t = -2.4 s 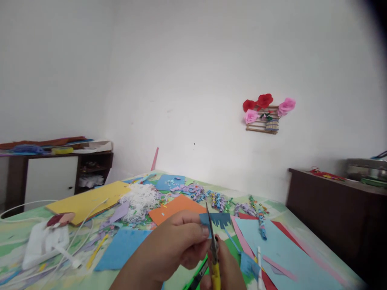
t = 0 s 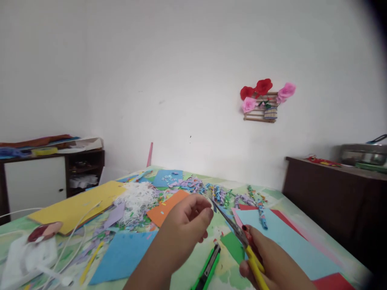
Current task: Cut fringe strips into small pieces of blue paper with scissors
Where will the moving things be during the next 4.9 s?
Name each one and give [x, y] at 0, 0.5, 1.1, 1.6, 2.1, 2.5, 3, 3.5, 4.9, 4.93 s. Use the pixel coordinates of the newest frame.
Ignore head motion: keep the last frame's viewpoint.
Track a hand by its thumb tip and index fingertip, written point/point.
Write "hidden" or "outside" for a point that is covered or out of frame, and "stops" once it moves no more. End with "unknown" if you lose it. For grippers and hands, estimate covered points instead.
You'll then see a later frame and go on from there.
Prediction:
yellow and red handled scissors: [248, 249] [241, 251] [233, 254] [238, 250] [238, 261] [239, 259] [240, 261] [233, 261] [227, 262] [228, 262]
small fringed blue paper piece: [214, 205] [213, 207] [199, 196] [218, 208] [217, 212] [218, 211] [217, 212] [217, 214] [209, 217] [210, 218]
left hand: [212, 208]/[212, 210] [204, 207]/[202, 221] [192, 203]/[195, 216] [209, 211]/[211, 229] [208, 217]/[207, 238] [210, 219]/[211, 238] [217, 220]/[216, 235] [213, 222]/[203, 244] [208, 219]/[205, 240] [209, 218]/[206, 239]

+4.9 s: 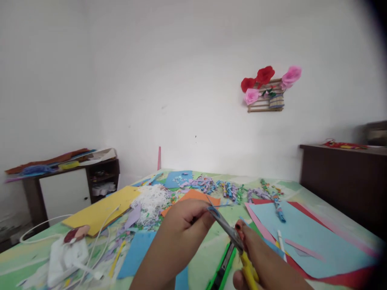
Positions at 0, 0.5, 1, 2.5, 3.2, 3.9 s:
yellow and red handled scissors: [242, 252] [244, 243] [240, 241] [245, 243] [247, 241] [251, 238]
small fringed blue paper piece: [217, 209] [222, 203] [222, 202] [218, 203] [225, 200] [230, 198]
left hand: [216, 208]/[216, 229] [220, 204]/[224, 221] [216, 212]/[216, 221] [217, 205]/[218, 220] [219, 208]/[222, 221] [220, 211]/[223, 220]
right hand: [237, 269]/[230, 226] [239, 257]/[236, 227] [237, 254]/[234, 231] [240, 258]/[235, 227] [241, 254]/[237, 231] [241, 249]/[243, 239]

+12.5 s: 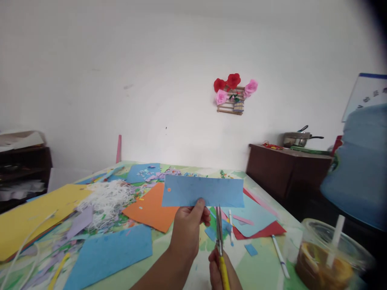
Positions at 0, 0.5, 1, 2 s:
yellow and red handled scissors: hidden hidden [221, 267] [212, 266]
long blue paper strip: [203, 191] [209, 200] [215, 207] [211, 211]
left hand: [205, 198]/[208, 212] [211, 207]/[215, 220] [213, 213]/[218, 230] [218, 212]/[213, 211]

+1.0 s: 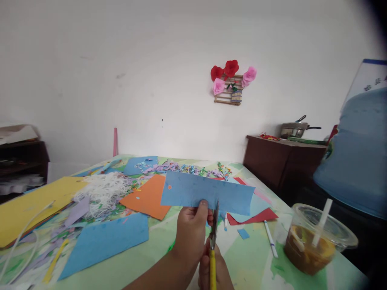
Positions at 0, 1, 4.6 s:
yellow and red handled scissors: [212, 248] [204, 248] hidden
long blue paper strip: [207, 193] [202, 197] [207, 228]
left hand: [204, 200]/[209, 215] [209, 198]/[204, 197] [209, 210]/[208, 201]
right hand: [202, 254]/[197, 247] [193, 255]/[192, 250] unknown

